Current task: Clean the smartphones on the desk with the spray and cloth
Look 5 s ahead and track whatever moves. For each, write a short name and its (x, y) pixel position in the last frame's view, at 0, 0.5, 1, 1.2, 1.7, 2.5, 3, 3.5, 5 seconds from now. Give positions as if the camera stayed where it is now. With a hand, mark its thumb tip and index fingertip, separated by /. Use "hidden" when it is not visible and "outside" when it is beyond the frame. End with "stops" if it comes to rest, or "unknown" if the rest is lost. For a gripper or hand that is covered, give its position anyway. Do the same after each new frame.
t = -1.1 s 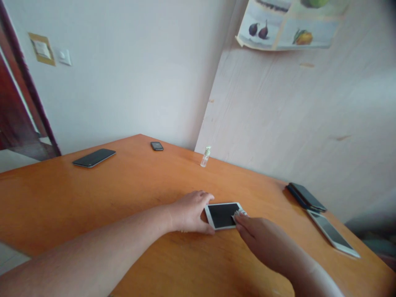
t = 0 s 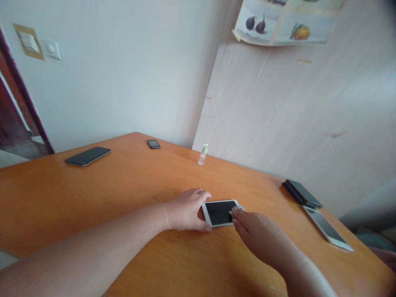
small white wiping cloth: (236, 210) (236, 205) (234, 201) (219, 201) (237, 203) (217, 211) (206, 207) (222, 201) (238, 200)
left hand: (212, 232)/(212, 202) (213, 235)/(212, 201) (211, 232)/(213, 199) (210, 230)/(213, 200) (210, 229)/(211, 195) (211, 232)/(212, 196) (211, 233)/(213, 195) (212, 234)/(213, 197) (209, 221)/(210, 198)
right hand: (236, 221)/(231, 221) (235, 216)/(229, 212) (235, 213)/(227, 204) (223, 216)/(212, 206) (239, 212)/(233, 210) (225, 230)/(207, 226) (218, 228)/(198, 213) (226, 217)/(215, 205) (234, 211)/(229, 203)

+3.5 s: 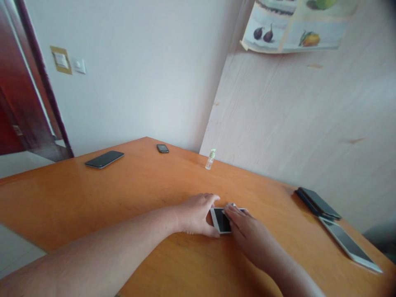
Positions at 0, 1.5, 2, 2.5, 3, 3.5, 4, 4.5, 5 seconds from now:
white smartphone: (223, 220) (229, 214) (229, 214) (228, 213) stops
small white wiping cloth: (230, 207) (247, 206) (245, 210) (243, 211) (229, 216) (233, 219) (242, 213) (241, 211) (235, 210)
left hand: (220, 240)/(221, 202) (218, 227)/(218, 203) (221, 232)/(217, 207) (222, 236)/(217, 208) (222, 234)/(216, 209) (221, 231)/(216, 209) (221, 231)/(218, 206) (219, 228)/(218, 204) (218, 226)/(219, 202)
right hand: (235, 224)/(224, 211) (243, 218)/(238, 209) (244, 225)/(237, 214) (243, 226)/(236, 214) (235, 216)/(229, 216) (239, 213)/(236, 218) (247, 215)/(243, 215) (245, 213)/(242, 213) (240, 211)/(235, 212)

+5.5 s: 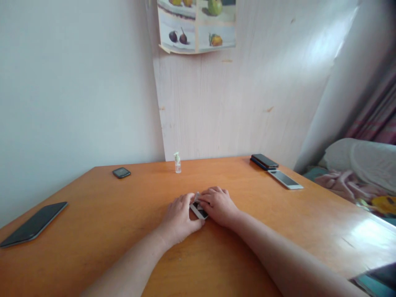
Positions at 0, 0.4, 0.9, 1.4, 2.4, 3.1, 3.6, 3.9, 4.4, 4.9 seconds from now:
white smartphone: (201, 210) (202, 208) (206, 205) (210, 204) (206, 196) (214, 191) (207, 198) (209, 198) (207, 201) (220, 193)
small white wiping cloth: (197, 199) (198, 200) (214, 199) (223, 196) (217, 182) (203, 193) (212, 187) (217, 186) (206, 194) (201, 195)
left hand: (201, 219)/(195, 198) (202, 220)/(196, 198) (203, 220)/(198, 204) (206, 223)/(199, 206) (197, 201)/(196, 208) (199, 204)/(200, 210) (200, 205)/(202, 207) stops
right hand: (203, 202)/(199, 202) (206, 207)/(196, 202) (217, 201)/(215, 204) (226, 195)/(224, 196) (222, 184)/(219, 185) (206, 199)/(203, 199) (215, 189)/(212, 191) (219, 186)/(217, 189) (211, 193)/(209, 197) (206, 198)/(204, 200)

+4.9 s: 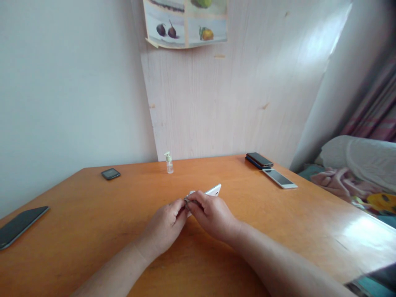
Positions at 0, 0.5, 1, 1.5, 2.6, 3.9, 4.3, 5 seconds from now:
white smartphone: (209, 195) (208, 194) (209, 195) (200, 200) (188, 195) (189, 199) stops
small white wiping cloth: (189, 198) (189, 199) (189, 200) (216, 183) (202, 185) (188, 198) (197, 188) (196, 188)
left hand: (189, 210)/(190, 213) (189, 210)/(190, 214) (189, 210)/(190, 214) (186, 207)/(186, 212) (181, 203)/(183, 203) (186, 205)/(191, 202) stops
right hand: (194, 201)/(192, 203) (195, 201)/(192, 203) (195, 201)/(193, 204) (217, 177)/(218, 186) (205, 192)/(203, 188) (194, 201)/(188, 203) (199, 195)/(195, 196) (199, 195)/(194, 196)

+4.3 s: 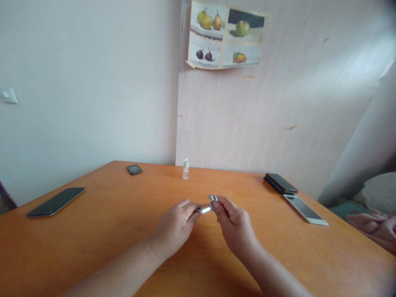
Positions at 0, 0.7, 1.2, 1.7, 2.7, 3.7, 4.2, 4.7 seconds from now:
white smartphone: (205, 210) (204, 209) (206, 208) (206, 210) (209, 208) (199, 203) (201, 206) (206, 214)
small white wiping cloth: (213, 200) (212, 199) (217, 198) (215, 200) (221, 197) (214, 204) (217, 203) (217, 206)
left hand: (199, 213)/(203, 213) (200, 213)/(203, 213) (200, 213)/(203, 212) (200, 214)/(205, 213) (199, 212)/(202, 210) (194, 203)/(197, 200) (197, 210)/(198, 204) (197, 216)/(195, 221)
right hand: (214, 206)/(209, 207) (214, 207)/(209, 207) (218, 203)/(213, 205) (217, 206)/(211, 208) (220, 198)/(218, 206) (214, 202)/(213, 213) (218, 210)/(217, 212) (220, 210)/(217, 215)

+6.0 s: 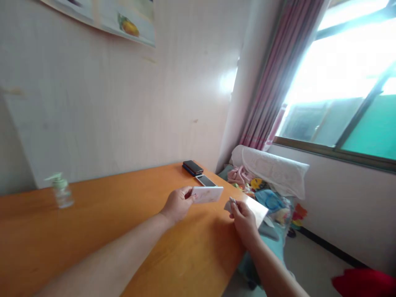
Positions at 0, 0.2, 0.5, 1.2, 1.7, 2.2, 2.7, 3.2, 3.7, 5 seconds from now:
white smartphone: (205, 195) (223, 190) (228, 194) (229, 196) (227, 195) (226, 193) (225, 194) (223, 194) (221, 195) (226, 194)
small white wiping cloth: (230, 205) (238, 205) (239, 204) (247, 200) (242, 190) (235, 188) (229, 186) (226, 187) (222, 189) (237, 186)
left hand: (198, 197)/(199, 195) (217, 191)/(218, 190) (221, 194)/(222, 193) (221, 198)/(220, 202) stops
right hand: (231, 202)/(230, 204) (241, 202)/(240, 203) (243, 202)/(241, 204) (251, 200)/(254, 200) (245, 190)/(246, 190) unknown

